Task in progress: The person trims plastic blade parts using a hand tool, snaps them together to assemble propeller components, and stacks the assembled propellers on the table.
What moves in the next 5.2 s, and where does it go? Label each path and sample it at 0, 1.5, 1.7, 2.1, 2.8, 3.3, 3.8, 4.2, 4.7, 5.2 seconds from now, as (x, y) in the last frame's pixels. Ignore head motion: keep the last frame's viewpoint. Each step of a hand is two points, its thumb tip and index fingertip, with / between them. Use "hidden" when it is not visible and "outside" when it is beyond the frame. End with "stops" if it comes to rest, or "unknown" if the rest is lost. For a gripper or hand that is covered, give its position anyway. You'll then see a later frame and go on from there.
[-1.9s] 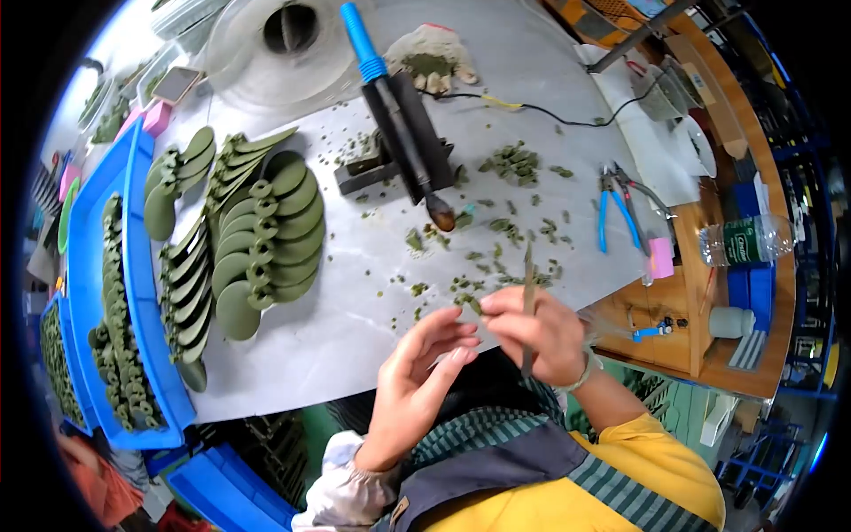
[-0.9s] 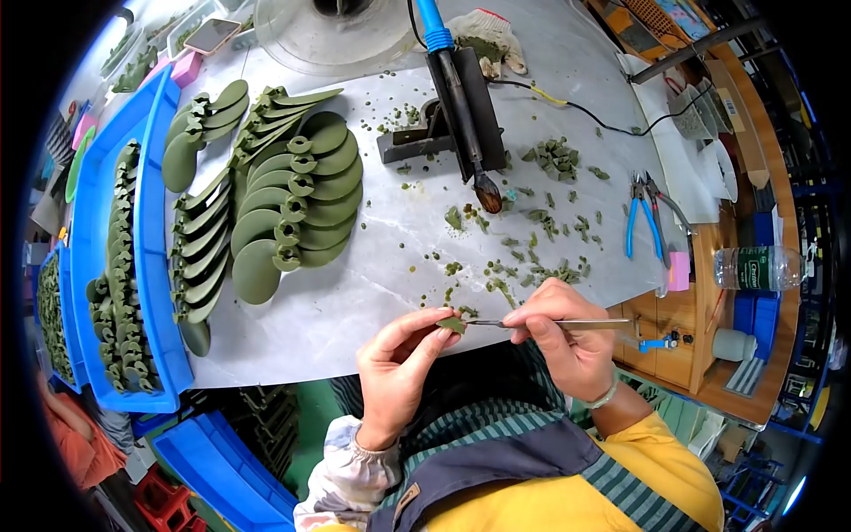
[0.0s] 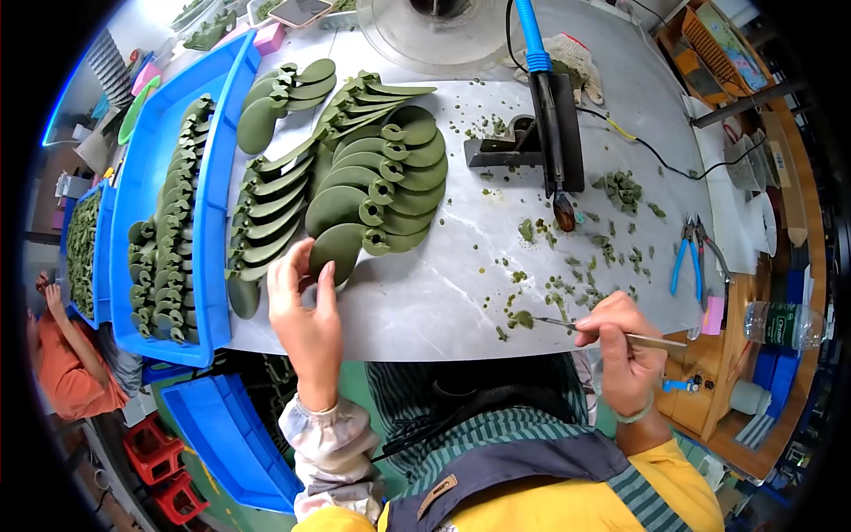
metal scalpel: (614, 335) (645, 220) (645, 221) (645, 223) (617, 276) (618, 292) (595, 351) (554, 343) (587, 363) (602, 382)
green two-blade propeller: (375, 241) (515, 282) (515, 283) (514, 282) (514, 286) (513, 289) (476, 319) (472, 325) (451, 317) (263, 123)
small green plastic piece: (523, 319) (567, 216) (566, 217) (563, 221) (526, 268) (525, 284) hidden hidden hidden hidden
left hand: (328, 270)/(306, 243) (460, 274)/(459, 253) stops
right hand: (600, 325)/(585, 325) (621, 202)/(611, 213) (621, 203)/(611, 211) (622, 207)/(609, 216) (583, 260)/(577, 266) (582, 287)/(584, 278) (565, 345)/(564, 321) (545, 366)/(544, 346) (562, 364)/(564, 346) (573, 371)/(571, 359)

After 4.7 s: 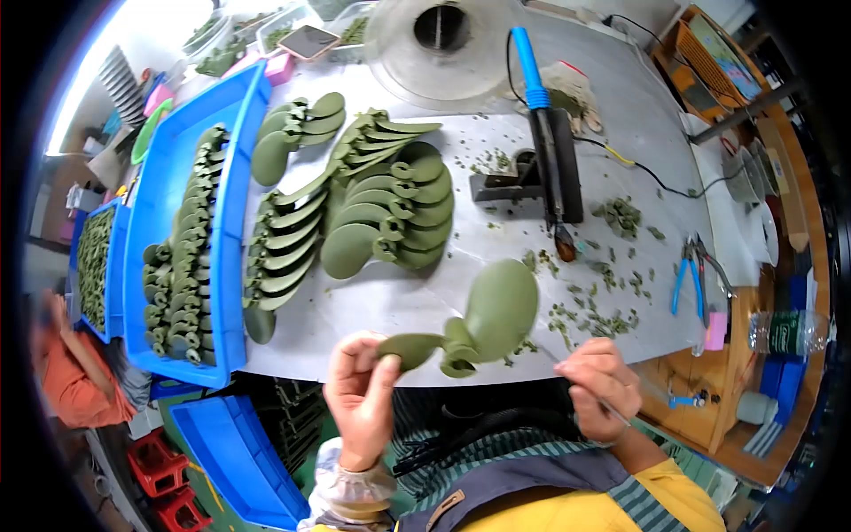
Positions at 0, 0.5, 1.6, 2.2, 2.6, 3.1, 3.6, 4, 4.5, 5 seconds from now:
metal scalpel: (585, 386) (599, 402) (685, 288) (632, 266) (620, 279) (581, 371) (610, 368) (593, 380) (613, 369) (642, 314)
green two-blade propeller: (459, 346) (277, 158) (295, 130) stops
small green plastic piece: hidden hidden hidden hidden (604, 277) (542, 371) (516, 352) (514, 350) (522, 352) (556, 304)
left hand: (383, 360)/(365, 333) (240, 166)/(248, 149) (237, 164)/(237, 128) (427, 365)/(444, 335) (476, 377)/(489, 361) (524, 376)/(530, 354) (499, 356)/(504, 339) (500, 359)/(504, 340) (350, 268)/(322, 230) (345, 294)/(336, 266)
right hand: (562, 387)/(563, 370) (572, 393)/(569, 382) (659, 292)/(662, 270) (618, 271)/(620, 249) (604, 284)/(610, 274) (546, 384)/(555, 353) (579, 364)/(572, 358) (558, 370)/(556, 364) (595, 359)/(581, 358) (638, 303)/(616, 304)

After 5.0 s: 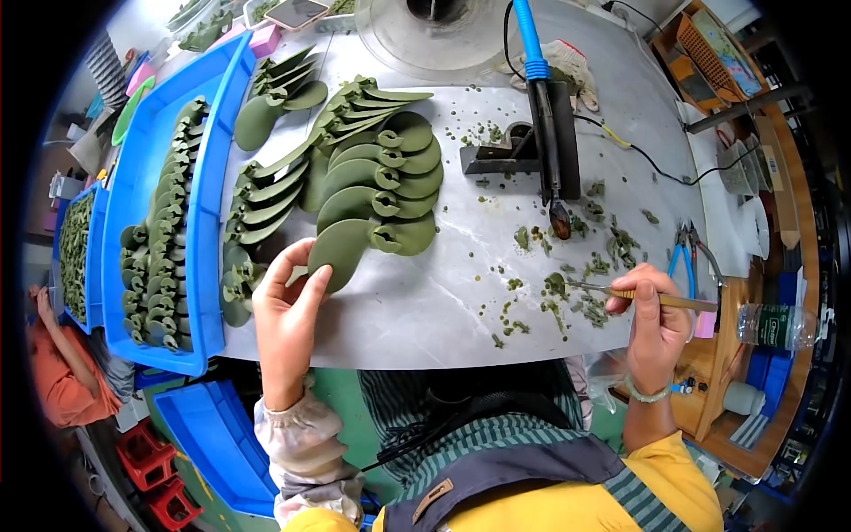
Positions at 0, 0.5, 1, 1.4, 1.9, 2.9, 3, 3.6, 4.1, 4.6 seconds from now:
metal scalpel: (645, 297) (654, 249) (640, 233) (641, 231) (642, 238) (620, 292) (621, 294) (587, 356) (548, 365) (583, 350)
green two-blade propeller: (379, 235) (454, 296) (514, 289) (520, 287) (520, 284) (519, 280) (518, 282) (473, 321) (473, 329) (403, 311)
small green plastic piece: (555, 283) (576, 232) (563, 226) (563, 224) (557, 233) (530, 274) (529, 275) hidden hidden hidden
left hand: (325, 270)/(316, 240) (384, 301)/(378, 268) (454, 287)/(449, 262) (461, 286)/(457, 262) unknown
right hand: (641, 285)/(617, 285) (632, 232)/(619, 238) (615, 216)/(605, 226) (617, 215)/(605, 223) (616, 222)/(604, 230) (584, 278)/(582, 278) (582, 284)/(585, 281) (565, 355)/(568, 333) (542, 384)/(546, 363) (576, 367)/(560, 346)

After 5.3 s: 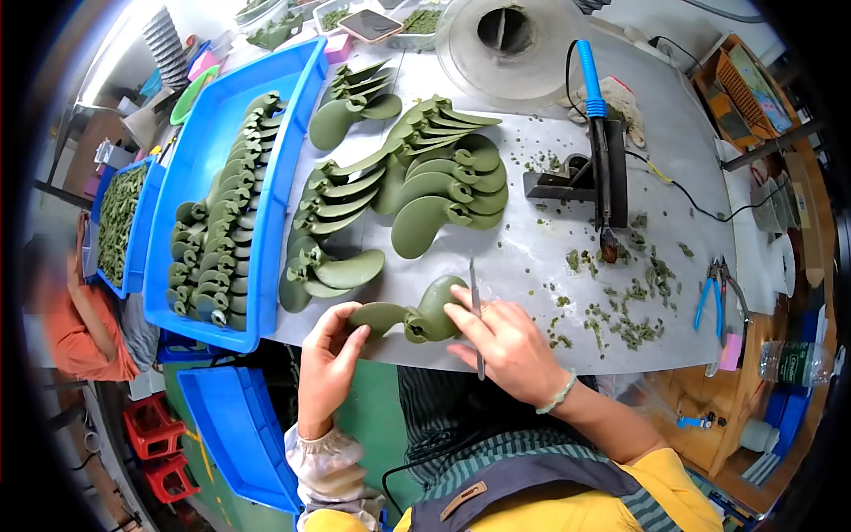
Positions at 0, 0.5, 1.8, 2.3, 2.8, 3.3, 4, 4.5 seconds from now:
metal scalpel: (476, 319) (535, 378) (668, 286) (630, 350) (653, 337) (637, 362) (647, 356) (699, 289)
green two-blade propeller: (416, 323) (321, 115) (355, 112) stops
green two-blade propeller: (457, 213) (457, 213) (457, 213) (457, 213) (457, 213) (457, 213) (457, 213) (489, 293)
small green plastic piece: hidden hidden (652, 276) (587, 354) (562, 345) (552, 339) (566, 330) (630, 265)
left hand: (369, 331)/(366, 309) (280, 145)/(283, 122) (432, 276)/(454, 243) (583, 366)/(585, 340) (556, 352)/(563, 332) (539, 343)/(545, 326) (406, 247)/(387, 208) (430, 288)/(427, 270)
right hand: (460, 349)/(454, 306) (499, 398)/(496, 375) (654, 280)/(660, 269) (597, 366)/(604, 345) (645, 352)/(626, 320) (607, 355)/(603, 346) (631, 346)/(618, 343) (685, 273)/(670, 274)

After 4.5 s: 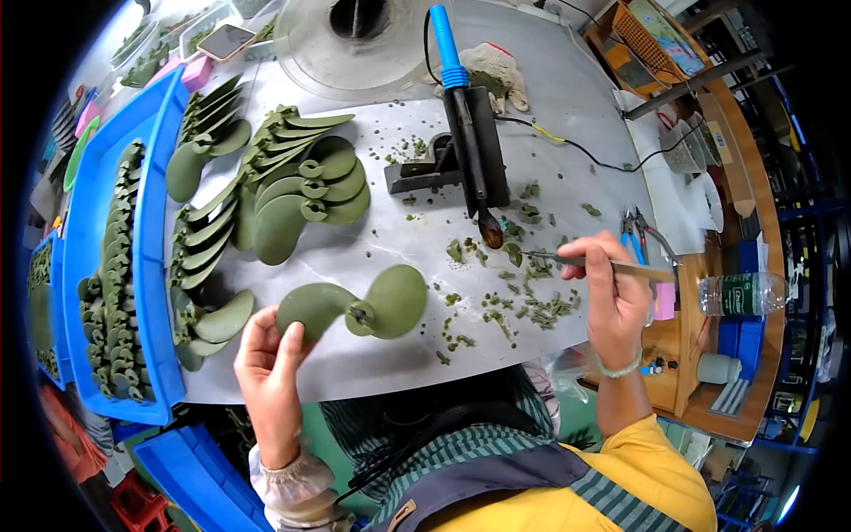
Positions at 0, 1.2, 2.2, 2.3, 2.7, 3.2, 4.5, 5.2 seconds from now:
metal scalpel: (608, 265) (572, 226) (555, 284) (554, 284) (552, 295) (549, 329) (527, 368) (534, 384)
green two-blade propeller: (359, 315) (453, 303) (453, 297) (452, 297) (451, 300) (422, 335) (335, 288) (179, 165)
small green plastic piece: (513, 253) (490, 233) (461, 288) (460, 289) (458, 292) hidden hidden hidden
left hand: (296, 326)/(291, 306) (393, 309)/(390, 291) (391, 308)/(388, 289) (391, 308)/(388, 289) (389, 311)/(385, 290) (357, 352)/(343, 328) (290, 310)/(282, 287) (145, 187)/(154, 165)
right hand: (586, 250)/(568, 252) (543, 214)/(536, 222) (518, 277)/(513, 277) (516, 276)/(512, 279) (509, 296)/(511, 287) (547, 328)/(535, 318) (514, 380)/(494, 359) (519, 388)/(500, 374)

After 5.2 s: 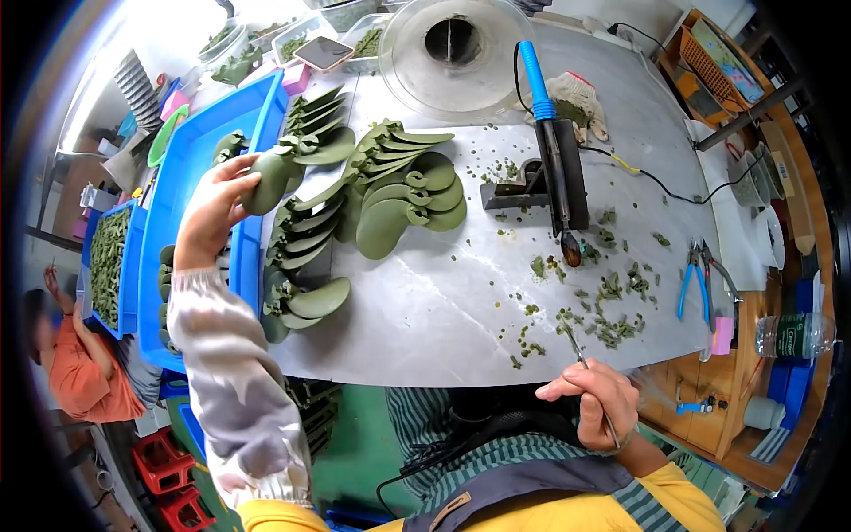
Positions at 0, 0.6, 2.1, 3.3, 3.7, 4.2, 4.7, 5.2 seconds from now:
metal scalpel: (593, 383) hidden (611, 342) (618, 361) (642, 345) (652, 274) (639, 261) (639, 258)
green two-blade propeller: (290, 160) (298, 157) (312, 149) stops
green two-blade propeller: (416, 215) (416, 215) (416, 215) (416, 215) (427, 220) (474, 308) (524, 312) (530, 309)
small green plastic piece: hidden hidden (569, 356) (535, 344) (556, 323) (581, 260) (572, 255) (570, 253)
left hand: (256, 174)/(263, 156) (275, 167)/(284, 148) (559, 369)/(563, 345) (492, 344)/(477, 300) (385, 255)/(365, 231) (416, 313)/(408, 286) (472, 317)/(469, 296) (478, 315)/(475, 294)
right hand: (580, 387)/(566, 370) (582, 388)/(580, 367) (578, 360)/(587, 340) (595, 352)/(587, 351) (623, 330)/(610, 331) (626, 260)/(621, 261) (614, 250)/(611, 250) (614, 246)/(611, 249)

